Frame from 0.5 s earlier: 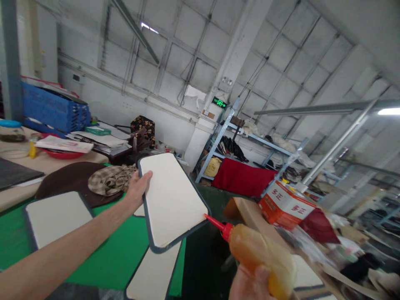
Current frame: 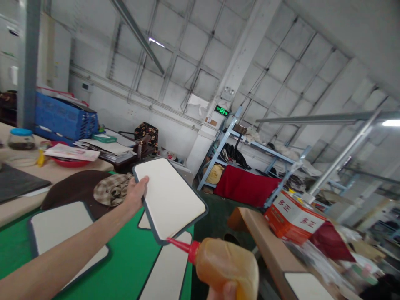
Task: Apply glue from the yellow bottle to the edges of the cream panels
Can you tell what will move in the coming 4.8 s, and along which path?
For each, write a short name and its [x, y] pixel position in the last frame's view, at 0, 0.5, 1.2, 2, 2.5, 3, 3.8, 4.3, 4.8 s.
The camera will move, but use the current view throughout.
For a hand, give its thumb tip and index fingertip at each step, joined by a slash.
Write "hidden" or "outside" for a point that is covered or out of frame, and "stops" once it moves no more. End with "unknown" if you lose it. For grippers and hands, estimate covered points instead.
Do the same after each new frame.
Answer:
yellow glue bottle with red nozzle: [224, 265] [156, 235] [179, 227] [235, 231] [237, 232] [242, 239] [234, 236] [229, 238] [227, 238]
cream panel with dark trim: [169, 198] [167, 200] [163, 202] [113, 224] [105, 223] [114, 231] [114, 234] [115, 238] [119, 238]
right hand: [225, 273]/[227, 255] [172, 235]/[167, 229] [188, 227]/[185, 220] [243, 231]/[240, 224] [245, 234]/[248, 217] [246, 242]/[261, 232] [237, 240]/[253, 229] [233, 244]/[252, 227] [229, 243]/[247, 228]

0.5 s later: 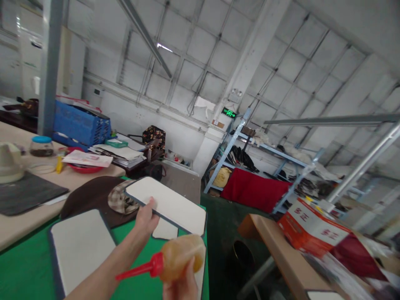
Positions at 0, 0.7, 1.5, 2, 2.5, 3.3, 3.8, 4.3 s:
yellow glue bottle with red nozzle: [179, 257] [202, 247] [266, 256] [272, 260] [281, 270] [271, 266] [265, 268] [264, 269]
cream panel with dark trim: [186, 214] [184, 218] [136, 244] [131, 248] [138, 254] [137, 256] [139, 261] [143, 262]
right hand: [197, 259]/[189, 250] [213, 248]/[207, 238] [280, 259]/[269, 246] [286, 266]/[281, 240] [290, 277]/[301, 262] [279, 275]/[293, 259] [273, 278]/[292, 256] [270, 278]/[287, 257]

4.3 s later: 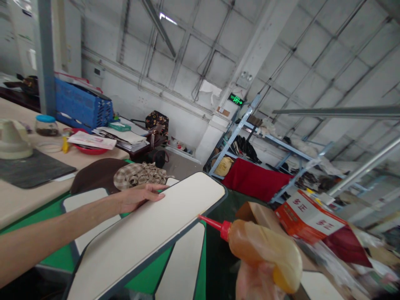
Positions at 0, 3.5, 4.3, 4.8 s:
yellow glue bottle with red nozzle: [261, 248] [236, 208] [251, 223] [263, 233]
cream panel with dark trim: [147, 234] hidden [179, 240] [188, 251]
right hand: [267, 256]/[285, 240] [241, 209]/[251, 206] [255, 228]/[265, 226] [269, 240]/[276, 235]

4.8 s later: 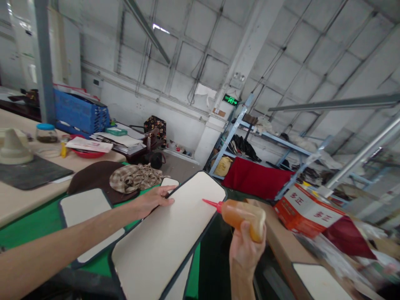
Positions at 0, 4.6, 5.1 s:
cream panel with dark trim: [169, 234] [193, 197] [193, 197]
cream panel with dark trim: [91, 218] [94, 226] [89, 218]
left hand: [179, 203]/[182, 188] [84, 205]/[65, 199] [77, 200]/[74, 191]

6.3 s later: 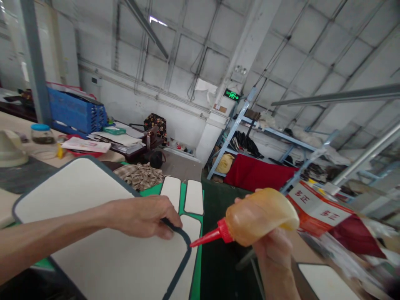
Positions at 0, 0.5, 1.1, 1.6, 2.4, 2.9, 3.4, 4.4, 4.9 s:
yellow glue bottle with red nozzle: [258, 217] [275, 240] [272, 246] [256, 255] [253, 253] [264, 248] [260, 244] [237, 222] [228, 224]
cream panel with dark trim: [103, 246] [87, 281] [68, 288] [69, 284] [82, 266] [85, 265] [102, 263] [109, 268] [104, 268]
left hand: [168, 237]/[170, 248] [175, 268]/[179, 283] [168, 246]/[171, 254] [166, 226]/[166, 230] [162, 207]/[165, 212] [161, 194]/[161, 195] [158, 190]/[156, 192] [149, 186]/[145, 188] [151, 183]/[144, 186]
right hand: [271, 222]/[263, 193] [289, 253]/[277, 206] [291, 261]/[271, 210] [272, 269]/[262, 224] [256, 267]/[257, 221] [277, 265]/[275, 230] [271, 257]/[271, 229] [247, 230]/[246, 210] [234, 229]/[241, 213]

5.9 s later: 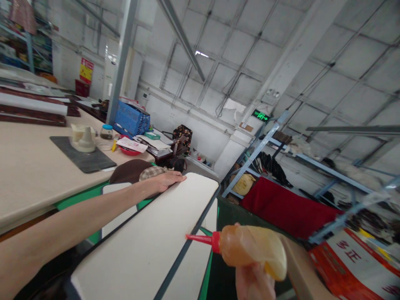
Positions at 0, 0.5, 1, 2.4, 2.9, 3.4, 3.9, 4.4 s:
yellow glue bottle with red nozzle: [251, 248] [252, 254] [252, 262] hidden hidden [252, 242] [249, 215] [264, 238]
cream panel with dark trim: [150, 242] [152, 239] [157, 232] hidden [167, 201] [173, 204] [155, 230] [174, 200]
right hand: [258, 256]/[266, 240] [261, 264]/[261, 249] [262, 275]/[257, 269] unknown

